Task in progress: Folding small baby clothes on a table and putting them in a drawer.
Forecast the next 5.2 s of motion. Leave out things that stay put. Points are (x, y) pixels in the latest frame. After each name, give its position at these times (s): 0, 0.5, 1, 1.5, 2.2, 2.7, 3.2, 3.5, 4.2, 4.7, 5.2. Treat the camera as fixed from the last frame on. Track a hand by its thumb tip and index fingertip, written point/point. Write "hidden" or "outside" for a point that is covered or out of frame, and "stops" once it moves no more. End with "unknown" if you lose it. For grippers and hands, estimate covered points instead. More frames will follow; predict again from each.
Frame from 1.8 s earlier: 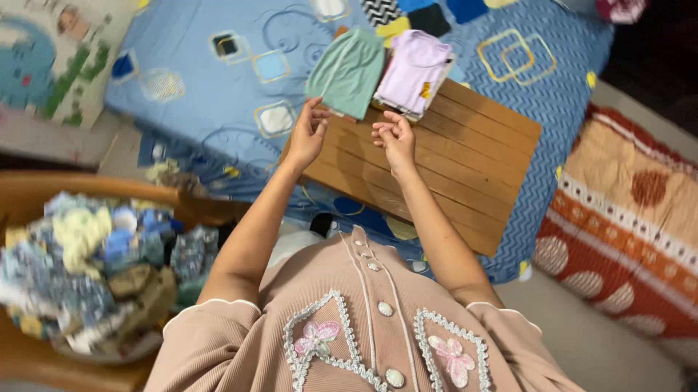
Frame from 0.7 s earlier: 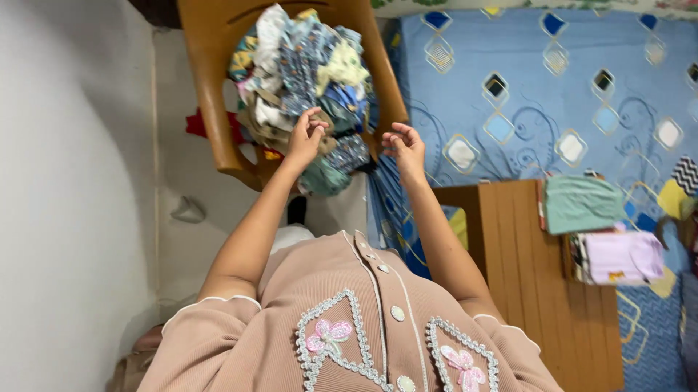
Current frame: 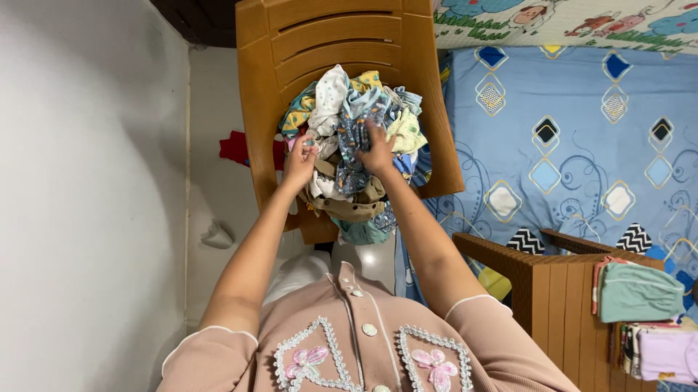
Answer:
yellow baby shorts with teal print: (366, 81) (366, 81) (335, 84) (373, 131) (449, 230) (618, 340) outside outside outside outside outside
blue speckled baby garment: (356, 136) (350, 168) (355, 169) (361, 180) stops
white dotted baby garment: (329, 96) (328, 83) (332, 101) (337, 117) (337, 117) (337, 117) (337, 117) (337, 117) hidden hidden hidden
left hand: (315, 149)/(311, 135) (353, 117)/(344, 93) (299, 83)/(319, 78) (359, 144)/(354, 125) (485, 209)/(483, 196) (614, 311)/(600, 297) outside outside outside outside outside
right hand: (359, 152)/(369, 116) (355, 172)/(337, 166) (353, 150)/(350, 138) (404, 126)/(403, 124) (483, 216)/(488, 207) (645, 375)/(658, 391) outside outside outside outside outside

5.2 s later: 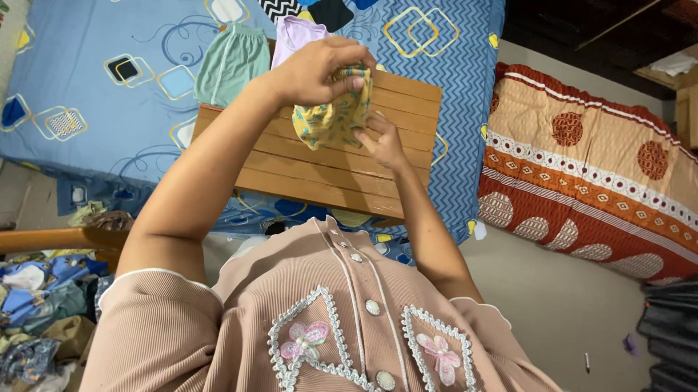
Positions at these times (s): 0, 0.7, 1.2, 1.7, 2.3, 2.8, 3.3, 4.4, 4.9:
yellow baby shorts with teal print: (333, 112) (353, 151) (353, 147) (349, 146) (346, 144) (348, 143) (347, 146) (354, 140) (354, 136)
left hand: (361, 85)/(369, 67) (306, 165)/(313, 153) (311, 166)/(317, 153) (330, 163)/(332, 155) (333, 159)/(333, 138) (336, 161)/(334, 139) (336, 165)/(333, 142) (358, 153)/(352, 142) (352, 166)/(350, 142)
right hand: (355, 133)/(357, 127) (377, 186)/(371, 176) (377, 188)/(372, 180) (358, 164)/(354, 153) (378, 132)/(387, 116) (383, 134)/(383, 131) (353, 146)/(358, 128) (365, 146)/(366, 139) (350, 157)/(352, 137)

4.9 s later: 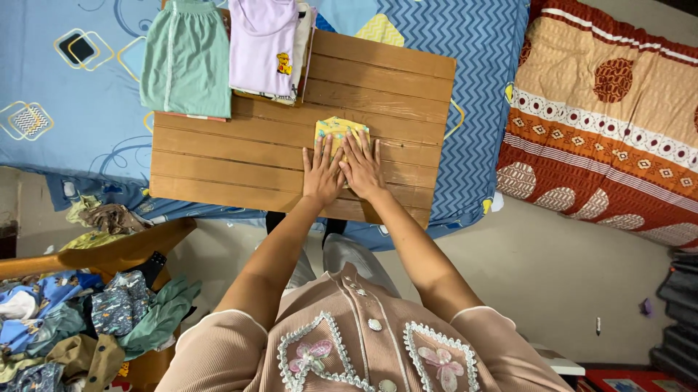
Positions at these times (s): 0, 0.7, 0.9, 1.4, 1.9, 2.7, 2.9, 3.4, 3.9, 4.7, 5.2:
yellow baby shorts with teal print: (341, 142) (350, 122) (345, 117) (347, 143) (347, 140) (369, 122) (396, 89) (406, 81) (423, 71) stops
left hand: (343, 170)/(339, 142) (348, 158)/(348, 148) (351, 166)/(351, 154) (345, 184)/(345, 158) (343, 163)/(339, 137) (360, 137)/(358, 110) (381, 103)/(384, 76) (367, 132)/(371, 109) (323, 146)/(324, 118) (134, 279)/(104, 260) (53, 360)/(9, 360)
right hand: (340, 162)/(342, 137) (350, 123)/(351, 126) (374, 126)/(373, 122) (385, 161)/(386, 159) (337, 154)/(340, 129) (386, 121)/(394, 118) (419, 88)/(432, 87) (378, 112)/(381, 88) (358, 113)/(363, 89) (146, 243)/(121, 228) (46, 334)/(11, 334)

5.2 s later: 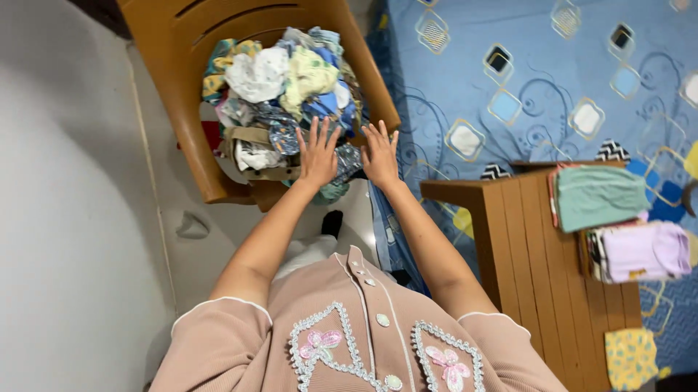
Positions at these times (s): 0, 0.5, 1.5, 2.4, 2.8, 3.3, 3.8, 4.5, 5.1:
pale green printed baby shorts: (309, 78) (311, 73) (472, 163) (650, 306) outside outside outside outside outside
left hand: (334, 155)/(338, 127) (295, 101)/(298, 98) (453, 153)/(464, 142) (637, 250)/(639, 250) outside outside outside outside outside
right hand: (364, 148)/(365, 126) (328, 124)/(324, 104) (487, 171)/(489, 160) outside outside outside outside (650, 354)/(669, 363) (632, 361)/(636, 369)

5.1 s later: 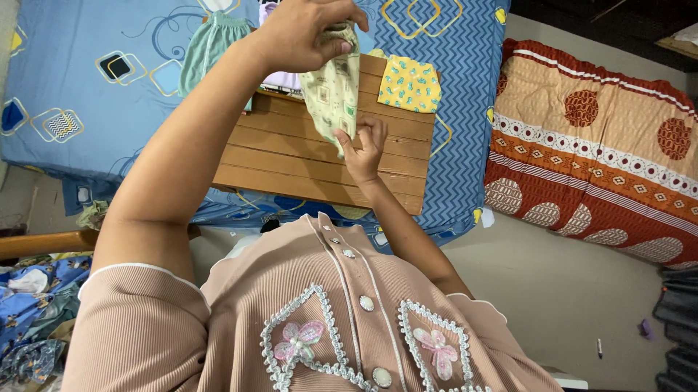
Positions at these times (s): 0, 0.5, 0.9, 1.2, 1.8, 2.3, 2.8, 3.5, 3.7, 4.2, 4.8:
pale green printed baby shorts: (333, 89) (339, 81) (351, 95) (358, 133) (347, 153) (348, 152) (348, 150) (361, 147) (361, 149) (371, 144) (374, 117)
left hand: (348, 50)/(361, 27) (341, 58)/(359, 36) (315, 65)/(321, 50) (306, 140)/(314, 132) (334, 163)/(341, 146) (315, 144)/(300, 130) (325, 139)/(311, 128) (357, 167)/(360, 145) (350, 157)/(341, 135) (367, 138)/(363, 137) (388, 149)/(394, 118)
right hand: (335, 133)/(348, 130) (357, 109)/(355, 108) (397, 109)/(396, 101) (384, 165)/(376, 158) (342, 154)/(341, 132) (358, 152)/(368, 133) (343, 150)/(344, 137) (357, 162)/(359, 141) (361, 161)/(365, 141) (380, 154)/(377, 148) (401, 127)/(389, 120)

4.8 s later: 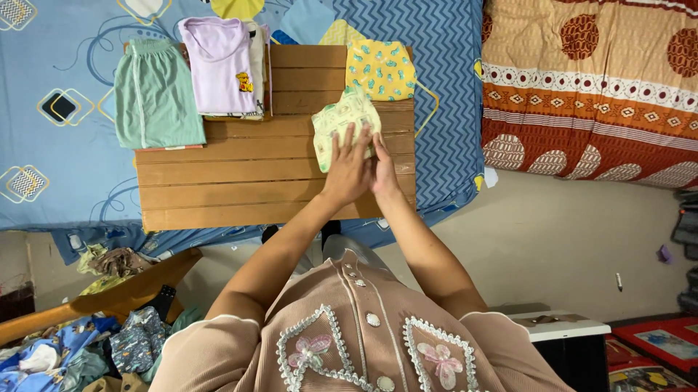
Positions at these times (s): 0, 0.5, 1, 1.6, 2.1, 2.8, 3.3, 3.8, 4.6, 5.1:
pale green printed baby shorts: (345, 128) (346, 141) (344, 141) (343, 136) (354, 79) (341, 157) (343, 153) (379, 103) (377, 72) (374, 69)
left hand: (367, 163)/(367, 129) (326, 164)/(312, 159) (315, 138)/(306, 136) (323, 124)/(314, 119) (317, 75)/(314, 66) (315, 149)/(314, 146) (330, 169)/(307, 163) (352, 108)/(343, 102) (341, 97)/(338, 75) (362, 104)/(367, 71)
right hand: (377, 133)/(363, 123) (370, 159)/(377, 150) (373, 138)/(381, 135) (361, 124)/(369, 121) (385, 81)/(395, 72) (364, 150)/(366, 141) (354, 169)/(371, 166) (392, 108)/(400, 97) (397, 96)/(419, 84) (373, 100)/(383, 72)

